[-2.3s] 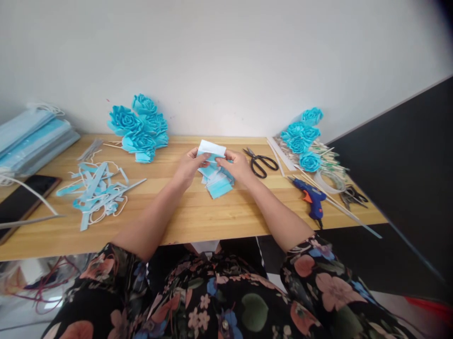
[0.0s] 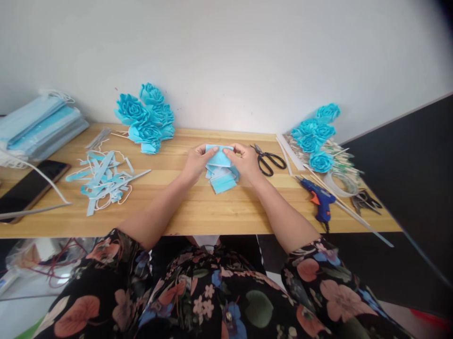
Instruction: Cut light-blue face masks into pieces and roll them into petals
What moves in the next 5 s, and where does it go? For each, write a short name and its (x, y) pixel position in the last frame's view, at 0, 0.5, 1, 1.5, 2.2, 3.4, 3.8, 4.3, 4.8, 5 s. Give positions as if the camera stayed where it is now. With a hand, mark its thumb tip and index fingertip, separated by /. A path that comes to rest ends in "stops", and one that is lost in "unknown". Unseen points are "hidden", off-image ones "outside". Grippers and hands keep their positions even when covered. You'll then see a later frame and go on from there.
pile of cut light-blue mask pieces: (222, 176) (222, 176) (219, 173) (248, 141) (239, 147) (221, 187) (212, 188) (222, 162) stops
light-blue mask piece: (219, 155) (235, 139) hidden hidden hidden hidden hidden hidden hidden hidden
left hand: (219, 147)/(215, 154) (208, 139)/(209, 146) (204, 137)/(206, 145) (201, 136)/(203, 145) (202, 140)/(204, 147) (193, 136)/(196, 140) (196, 135)/(199, 141) (195, 135)/(199, 140) (197, 137)/(199, 141) (198, 138)/(200, 143)
right hand: (225, 150)/(227, 156) (242, 140)/(241, 144) (221, 188)/(211, 160) (247, 137)/(248, 141) (245, 146)/(243, 141) (230, 194)/(222, 173) (217, 196)/(211, 184) (221, 173)/(223, 148) (247, 153)/(242, 150) (249, 152)/(243, 150)

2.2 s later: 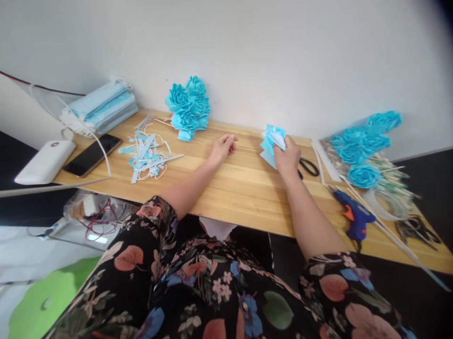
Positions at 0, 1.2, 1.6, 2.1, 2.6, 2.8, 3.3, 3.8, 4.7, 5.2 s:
pile of cut light-blue mask pieces: (273, 145) (249, 179) (238, 180) (252, 157) (253, 159) (253, 159) (248, 160) (252, 160) (258, 174) (258, 174)
left hand: (235, 134)/(236, 141) (228, 129)/(230, 133) (230, 128)/(232, 134) (229, 129)/(232, 133) (231, 130)/(232, 134) (232, 131)/(233, 136) (241, 139)/(242, 145) (238, 135)/(237, 140) (246, 147)/(246, 152) (242, 143)/(246, 147)
right hand: (277, 145)/(276, 140) (256, 188)/(251, 168) (241, 189)/(236, 177) (249, 168)/(256, 144) (280, 152)/(274, 149) (281, 152)/(275, 150) (244, 169)/(254, 144) (256, 167)/(253, 156) (295, 171)/(299, 162) (317, 167)/(315, 166)

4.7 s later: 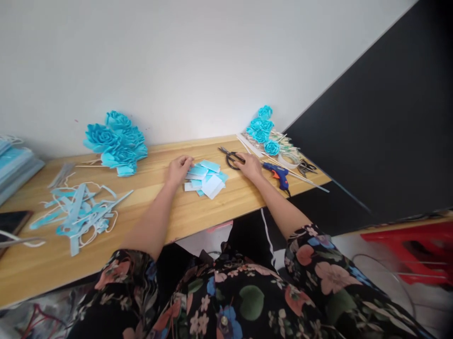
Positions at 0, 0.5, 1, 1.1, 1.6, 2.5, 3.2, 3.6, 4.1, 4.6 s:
blue and white mask piece: hidden hidden hidden hidden hidden hidden (214, 155) (210, 161) stops
left hand: (191, 159)/(194, 163) (187, 157)/(192, 158) (189, 158)/(193, 161) (189, 158)/(192, 161) (190, 159)/(192, 162) (187, 156)/(189, 161) (204, 166)/(208, 166) (195, 152)/(200, 156) (206, 159)/(203, 165) (202, 156)/(200, 169)
right hand: (235, 161)/(235, 154) (246, 153)/(246, 153) (250, 154)/(249, 150) (250, 152)/(248, 149) (252, 148)/(250, 146) (216, 163)/(215, 162) (214, 153)/(213, 154) (210, 159)/(217, 161) (209, 159)/(213, 163) (218, 144)/(215, 148)

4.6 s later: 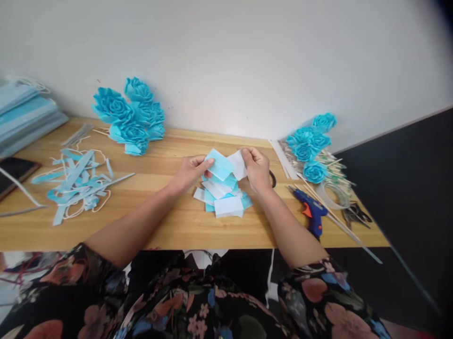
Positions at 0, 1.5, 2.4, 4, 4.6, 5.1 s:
pile of cut light-blue mask pieces: (222, 195) (222, 195) (222, 195) (210, 176) (222, 190) (222, 190)
blue and white mask piece: (225, 165) (218, 168) (213, 174) hidden hidden hidden
large black scissors: (271, 177) (271, 177) (271, 177) (271, 177) (271, 177) (262, 171)
left hand: (217, 161)/(210, 174) (216, 159)/(207, 160) (213, 162)/(213, 164) (196, 143)/(208, 148) (216, 161)/(218, 165) (217, 163)/(218, 169)
right hand: (243, 149)/(239, 153) (224, 166)/(224, 147) (234, 159)/(228, 147) (215, 182)/(212, 167) (274, 192)/(265, 178) (260, 176)/(265, 171)

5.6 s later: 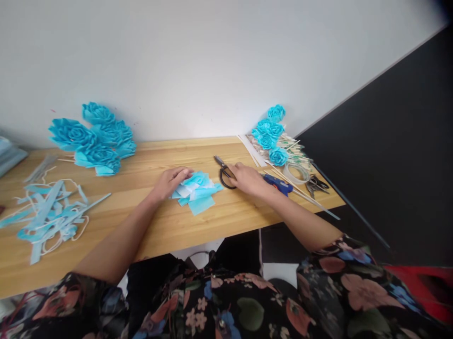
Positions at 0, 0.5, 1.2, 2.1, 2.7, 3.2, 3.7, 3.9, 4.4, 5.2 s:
pile of cut light-blue mask pieces: (196, 190) (196, 190) (201, 192) (198, 178) (198, 179) (198, 178) (202, 185) (201, 187) (196, 190) (191, 195)
large black scissors: (226, 172) (228, 176) (225, 175) (230, 181) stops
thin white tape roll: (297, 171) (297, 171) (297, 171) (298, 171) (298, 172) (291, 169) (276, 136) (267, 116) (232, 142) (234, 138)
white tape roll: (296, 174) (296, 174) (296, 174) (297, 174) (297, 175) (290, 173) (274, 140) (264, 121) (231, 146) (232, 141)
left hand: (189, 169)/(194, 174) (189, 167)/(193, 171) (205, 208)/(212, 186) (191, 179)/(200, 175) (192, 178)/(201, 176) (191, 178)/(202, 176) (196, 184)/(207, 180) (200, 198)/(210, 181) (204, 201)/(212, 180) (199, 205)/(204, 202)
right hand: (231, 179)/(228, 168) (238, 169)/(235, 165) (228, 180)/(228, 170) (291, 166)/(300, 172) (294, 169)/(297, 172) (285, 172)/(291, 174) unknown

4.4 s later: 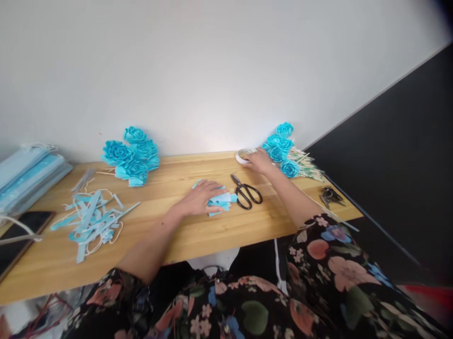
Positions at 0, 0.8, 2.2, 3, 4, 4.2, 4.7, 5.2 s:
pile of cut light-blue mask pieces: (218, 200) (214, 204) (206, 212) stops
large black scissors: (246, 192) (246, 192) (246, 192) (246, 192) (222, 186) (231, 178) (225, 176) (223, 182)
thin white tape roll: (245, 155) (246, 152) (243, 182) (223, 179) (189, 163) (186, 161) (191, 162) (201, 164)
left hand: (223, 210)/(229, 191) (219, 214)/(222, 211) (216, 200)/(215, 201) (217, 188)/(215, 189) (180, 162)/(184, 166) (177, 161)/(185, 165) (187, 167)/(189, 169) (195, 171)/(196, 174)
right hand: (244, 163)/(244, 160) (245, 156)/(244, 158) (246, 180)/(244, 186) (227, 187)/(219, 186) (224, 190)/(225, 184) (230, 181)/(231, 173) (229, 172)/(213, 175) (225, 180)/(211, 183)

